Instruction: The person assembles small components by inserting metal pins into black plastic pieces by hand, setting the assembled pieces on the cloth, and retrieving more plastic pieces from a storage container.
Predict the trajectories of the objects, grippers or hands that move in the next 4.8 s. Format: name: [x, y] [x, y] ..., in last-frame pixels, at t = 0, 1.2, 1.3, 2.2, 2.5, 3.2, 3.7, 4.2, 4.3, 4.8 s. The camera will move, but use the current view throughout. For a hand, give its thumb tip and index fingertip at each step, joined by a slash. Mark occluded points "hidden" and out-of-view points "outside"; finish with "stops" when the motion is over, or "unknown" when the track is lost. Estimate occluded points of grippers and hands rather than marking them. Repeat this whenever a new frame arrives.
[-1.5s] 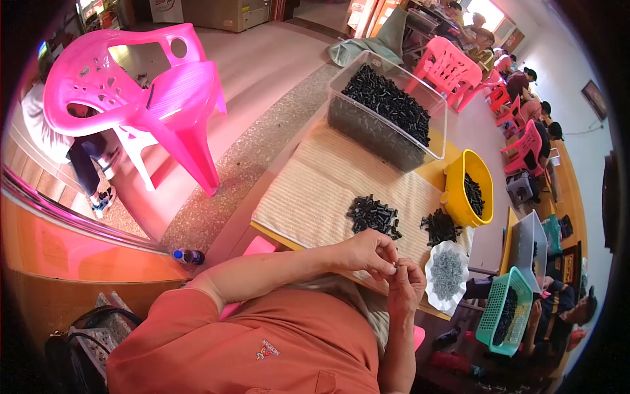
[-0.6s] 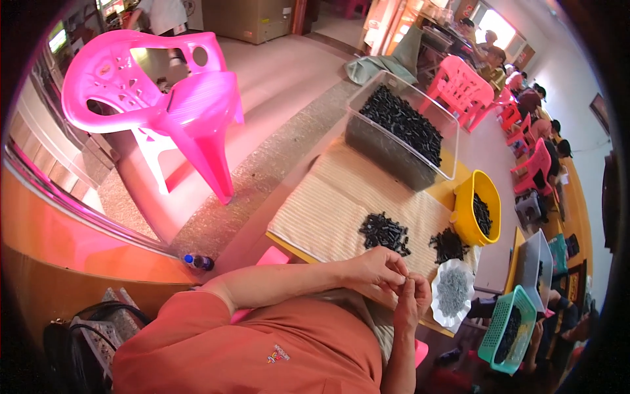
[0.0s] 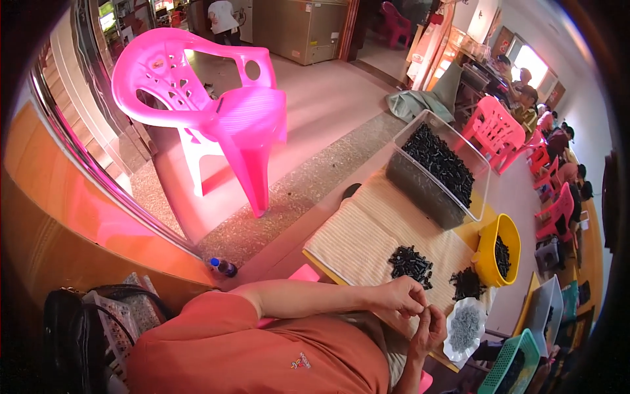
left hand: [421, 310]/[422, 308] [424, 308]/[421, 304] [424, 308]/[421, 304] [424, 308]/[424, 304] [420, 309]/[420, 305] [422, 308]/[421, 306] [423, 311]/[423, 311] [421, 315]/[422, 310] [421, 311]/[422, 306] [423, 282]/[422, 278]
right hand: [427, 311]/[429, 307] [427, 313]/[426, 310] [426, 313]/[426, 310] [425, 313]/[428, 310] [446, 316]/[450, 316] [420, 319]/[424, 311] [427, 317]/[426, 314] [419, 320]/[421, 314] [418, 321]/[423, 310] [439, 292]/[444, 287]

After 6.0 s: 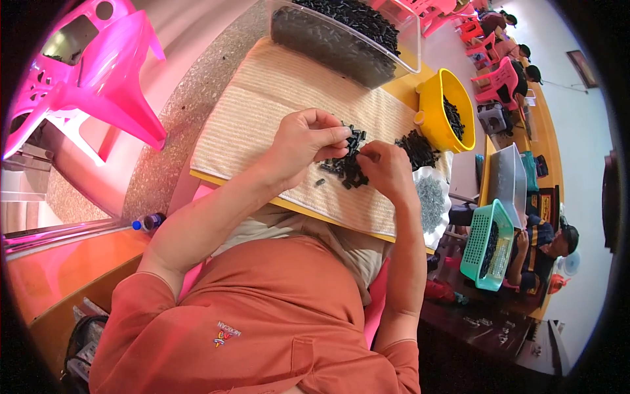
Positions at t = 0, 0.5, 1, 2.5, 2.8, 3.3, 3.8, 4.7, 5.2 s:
small black plastic piece: hidden hidden hidden hidden hidden [354, 153] [361, 153] [365, 166] [363, 164]
left hand: [344, 130]/[339, 128] [342, 127]/[336, 125] [339, 122]/[333, 121] [339, 122]/[332, 121] [340, 122]/[333, 122] [343, 130]/[337, 128] [351, 140]/[346, 138] [360, 167]/[357, 162] [360, 166]/[356, 162]
right hand: [361, 159]/[364, 156] [364, 144]/[360, 132] [364, 150]/[360, 145] [350, 161]/[351, 148] [354, 155]/[353, 146] [359, 155]/[360, 148] [369, 157]/[372, 147] [367, 170]/[366, 169] [368, 168]/[363, 168]

